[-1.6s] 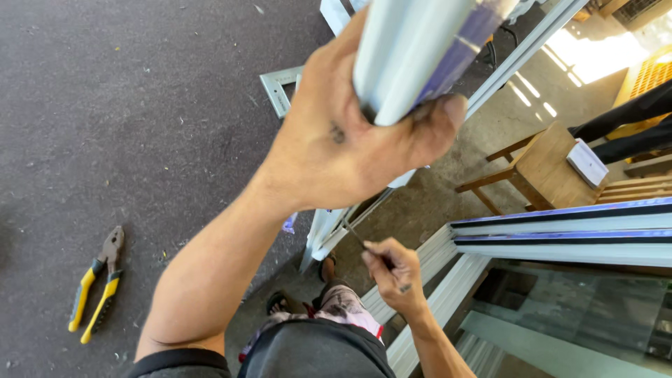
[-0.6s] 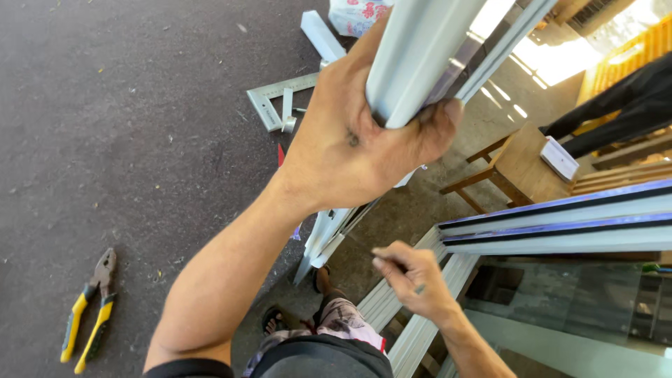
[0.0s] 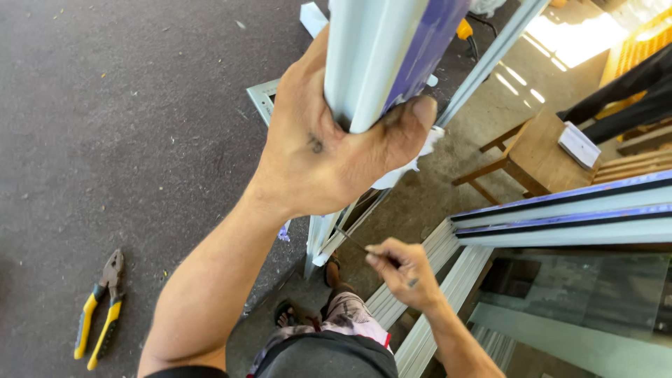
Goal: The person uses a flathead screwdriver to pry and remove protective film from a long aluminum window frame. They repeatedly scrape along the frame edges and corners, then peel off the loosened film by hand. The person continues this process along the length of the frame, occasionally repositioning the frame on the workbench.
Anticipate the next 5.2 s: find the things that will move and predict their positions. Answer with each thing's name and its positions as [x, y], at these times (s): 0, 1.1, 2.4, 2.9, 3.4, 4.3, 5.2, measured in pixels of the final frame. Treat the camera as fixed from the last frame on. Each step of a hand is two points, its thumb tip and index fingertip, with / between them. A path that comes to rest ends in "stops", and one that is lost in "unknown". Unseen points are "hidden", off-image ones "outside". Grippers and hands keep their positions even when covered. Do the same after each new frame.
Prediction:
white aluminum window frame with purple film: [373, 94] [357, 105] [385, 92] [386, 96] [384, 102] [350, 109] [325, 151]
thin flat metal file: [362, 247] [354, 233] [360, 241] [354, 250] [361, 249] [339, 262] [322, 261]
left hand: [419, 110]/[396, 68] [399, 127]/[379, 122] [431, 106]/[421, 20] [433, 106]/[426, 58] [429, 107]/[423, 80] [391, 108]/[378, 88] [321, 178]/[306, 121]
right hand: [369, 248]/[367, 246] [360, 252]/[359, 247] [363, 268]/[359, 256] [359, 266]/[358, 253] [362, 275]/[360, 263] [344, 274]/[330, 279] [330, 277]/[317, 276]

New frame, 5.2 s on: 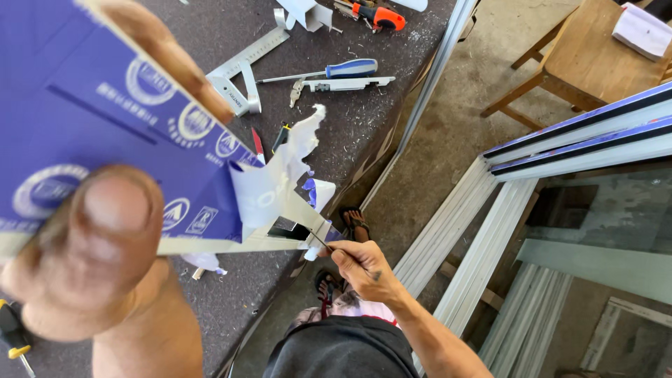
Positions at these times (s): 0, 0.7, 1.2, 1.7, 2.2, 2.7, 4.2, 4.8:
white aluminum window frame with purple film: [178, 173] [170, 160] [117, 135] [175, 127] [184, 122] [184, 112] [174, 152] [158, 154]
thin flat metal file: [323, 243] [324, 248] [311, 234] [327, 231] [325, 227] [326, 223] [312, 242] [293, 240]
left hand: [173, 217]/[138, 139] [71, 207]/[117, 20] [142, 195]/[101, 55] [218, 175]/[159, 178] [249, 169]/[136, 154] [215, 148]/[196, 154] [134, 154]/[106, 96] [124, 185]/[81, 158]
right hand: [334, 257]/[322, 258] [333, 255]/[323, 258] [330, 253]/[321, 257] [341, 240]/[333, 247] [345, 237]/[338, 246] [346, 235]/[337, 242] [337, 265]/[324, 249] [325, 261]/[312, 245]

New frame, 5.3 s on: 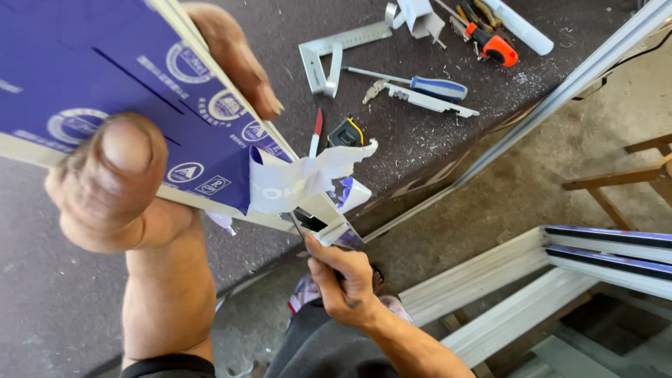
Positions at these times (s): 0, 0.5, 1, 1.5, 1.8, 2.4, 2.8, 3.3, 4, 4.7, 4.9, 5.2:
white aluminum window frame with purple film: [184, 131] [178, 122] [175, 107] [181, 86] [175, 69] [198, 54] [226, 43] [270, 39] [208, 69] [170, 95] [168, 96] [169, 102]
thin flat metal file: [300, 229] [318, 236] [302, 221] [298, 216] [305, 213] [316, 216] [333, 226] [325, 208] [313, 225] [295, 237] [297, 233] [303, 231]
left hand: [140, 148]/[195, 71] [135, 143]/[191, 52] [155, 139]/[195, 62] [160, 124]/[197, 36] [176, 93]/[201, 22] [191, 118]/[241, 52] [240, 86]/[248, 32] [296, 77]/[285, 26] [188, 107]/[212, 53] [155, 128]/[171, 39] [145, 117]/[161, 38] [141, 122]/[174, 46]
right hand: [325, 268]/[318, 248] [329, 266]/[320, 246] [323, 263]/[315, 240] [320, 261]/[314, 236] [325, 256]/[316, 229] [335, 260]/[325, 235] [364, 268]/[345, 241] [338, 245]/[325, 217] [323, 269]/[315, 237] [310, 272]/[301, 244] [309, 265]/[303, 233] [322, 274]/[315, 253]

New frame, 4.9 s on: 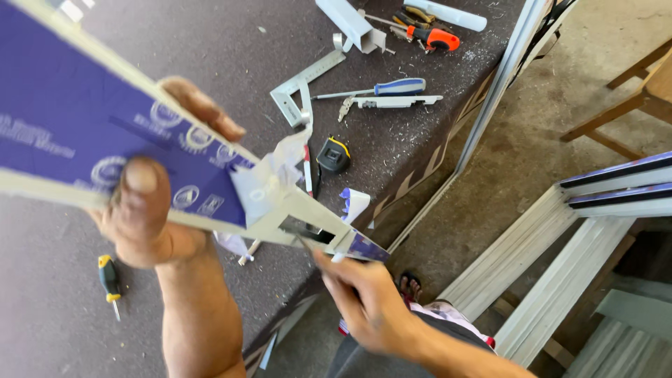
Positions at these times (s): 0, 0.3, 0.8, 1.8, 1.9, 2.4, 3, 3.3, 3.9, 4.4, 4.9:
white aluminum window frame with purple film: [163, 152] [159, 158] [159, 169] [157, 169] [154, 164] [168, 160] [169, 153] [187, 130] [249, 97] [335, 87] [402, 35]
thin flat metal file: [308, 249] [316, 249] [318, 246] [307, 238] [298, 239] [310, 238] [321, 242] [327, 241] [339, 248] [359, 244] [381, 225]
left hand: [150, 171]/[148, 113] [147, 174]/[158, 115] [142, 187]/[168, 118] [139, 179]/[161, 112] [146, 178]/[159, 107] [146, 170]/[159, 106] [148, 171]/[163, 106] [158, 166]/[154, 105] [179, 153]/[174, 98] [252, 127]/[229, 88] [286, 115]/[206, 12]
right hand: [326, 274]/[313, 247] [344, 283]/[332, 266] [346, 282]/[333, 266] [336, 273]/[322, 256] [333, 275]/[321, 254] [339, 276]/[325, 259] [343, 278]/[331, 261] [348, 274]/[333, 256] [356, 262]/[341, 246] [380, 259]/[369, 247] [398, 237]/[383, 225]

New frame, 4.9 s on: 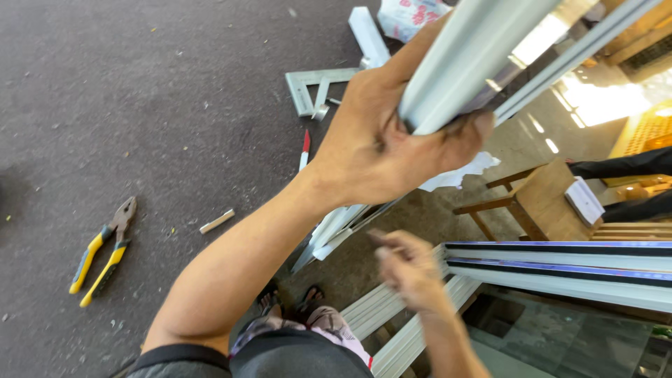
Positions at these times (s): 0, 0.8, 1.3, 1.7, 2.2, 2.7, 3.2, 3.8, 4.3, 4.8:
white aluminum window frame with purple film: [439, 94] [249, 117] [259, 120] [259, 120] [376, 103] [407, 104] [403, 122] [345, 117] [416, 128] [473, 149]
thin flat metal file: [376, 235] [366, 168] hidden hidden hidden hidden hidden [359, 188] stops
white window latch: [412, 138] [412, 138] [382, 133] [399, 215] [369, 215] [367, 211] [368, 209] [364, 220] [368, 208] hidden
left hand: [475, 129]/[466, 31] [237, 198]/[236, 163] [248, 283]/[242, 269] [288, 255]/[279, 232] [364, 239]/[323, 172] [363, 214]/[341, 169] [362, 216]/[351, 173] [325, 233]/[320, 190] [345, 241]/[328, 204] [362, 234]/[341, 201]
right hand: [380, 249]/[370, 236] [369, 192]/[367, 172] [380, 149]/[384, 142] [385, 224]/[394, 205] [353, 237]/[369, 220] [345, 222]/[364, 209] [343, 225]/[351, 218] [326, 235]/[340, 226] [343, 233]/[353, 223] [376, 222]/[380, 217]

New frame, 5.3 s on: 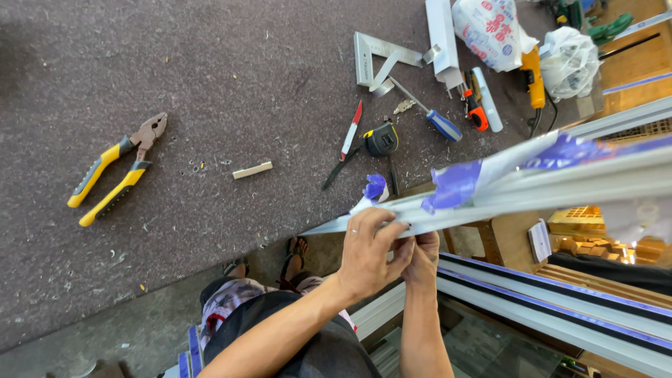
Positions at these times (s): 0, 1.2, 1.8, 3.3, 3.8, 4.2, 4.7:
white aluminum window frame with purple film: [525, 189] [527, 153] [532, 133] [421, 114] [362, 70] [378, 53] [391, 46]
white window latch: hidden hidden [447, 215] [406, 199] [383, 197] [389, 192] [393, 197]
left hand: [408, 244]/[402, 222] [403, 218]/[396, 190] [423, 217]/[409, 173] [382, 217]/[376, 193] [382, 216]/[387, 186] [399, 213]/[409, 176] [408, 200]/[408, 142]
right hand: [409, 232]/[411, 219] [447, 231]/[464, 227] [474, 219]/[494, 217] [425, 214]/[436, 198] [342, 218]/[393, 219] [338, 205]/[391, 208] [356, 214]/[390, 207]

